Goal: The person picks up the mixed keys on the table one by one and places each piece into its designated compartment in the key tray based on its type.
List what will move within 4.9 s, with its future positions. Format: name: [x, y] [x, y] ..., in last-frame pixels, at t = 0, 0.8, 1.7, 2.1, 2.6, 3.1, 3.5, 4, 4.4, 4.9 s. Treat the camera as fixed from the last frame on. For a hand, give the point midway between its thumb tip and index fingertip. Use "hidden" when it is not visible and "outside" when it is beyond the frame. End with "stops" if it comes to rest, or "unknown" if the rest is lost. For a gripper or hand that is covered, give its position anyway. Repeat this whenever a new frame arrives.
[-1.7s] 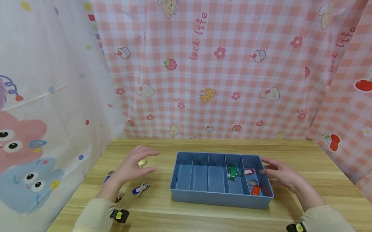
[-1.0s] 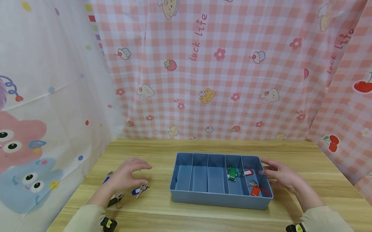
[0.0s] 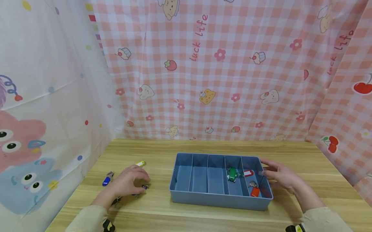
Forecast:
key with blue tag: [138, 192] [140, 191] [138, 192] [144, 188] [149, 183] [152, 179] [156, 175] [159, 171] [168, 166] [181, 163]
left hand: [149, 182] [150, 185] [148, 181] [148, 177] [149, 174] [151, 171] [155, 167] [158, 163] [166, 158] [179, 154]

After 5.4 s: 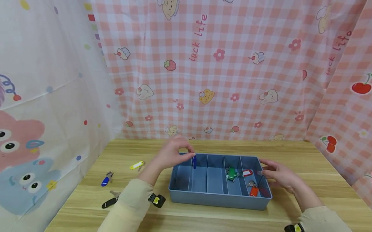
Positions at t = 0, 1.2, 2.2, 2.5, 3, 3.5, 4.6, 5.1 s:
key with blue tag: [195, 162] [214, 159] [214, 173] stops
left hand: [193, 152] [213, 150] [216, 149] [215, 150] [208, 154] [202, 159] [181, 165] [164, 164]

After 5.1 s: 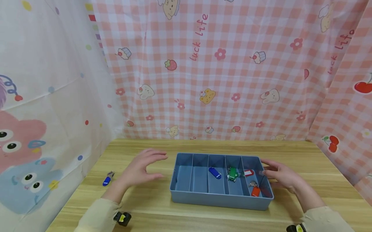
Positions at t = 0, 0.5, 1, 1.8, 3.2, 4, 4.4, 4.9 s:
key with blue tag: [108, 180] [108, 180] [108, 180] [108, 180] [107, 182] [108, 187] [113, 184] [125, 176]
left hand: [165, 164] [147, 163] [133, 163] [119, 162] [116, 170] [122, 174] [125, 172] [131, 167]

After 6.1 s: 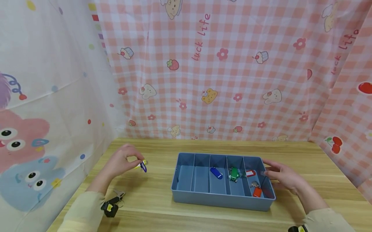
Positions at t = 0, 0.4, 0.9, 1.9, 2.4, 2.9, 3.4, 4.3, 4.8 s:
key with blue tag: [143, 167] [146, 165] [154, 162] [171, 158] [181, 158] [193, 158] [205, 162] [218, 170] [221, 172]
left hand: [144, 159] [147, 156] [154, 153] [171, 150] [180, 149] [192, 150] [204, 153] [218, 161] [221, 163]

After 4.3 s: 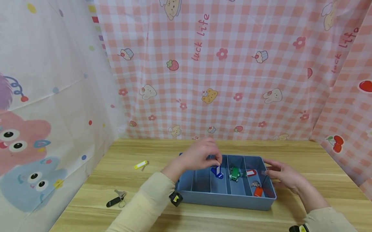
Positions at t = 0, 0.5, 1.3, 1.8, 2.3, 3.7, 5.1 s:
key with blue tag: [219, 169] [221, 171] [219, 182] stops
left hand: [218, 161] [221, 163] [223, 162] [222, 161] [220, 162] [180, 155] [144, 167]

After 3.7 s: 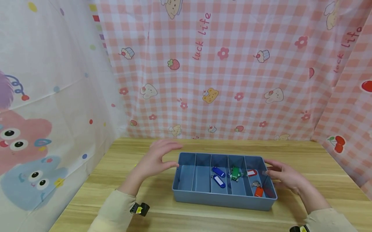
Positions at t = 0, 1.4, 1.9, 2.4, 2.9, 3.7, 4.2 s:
left hand: [181, 155] [144, 166] [136, 173] [132, 186] [130, 193] stops

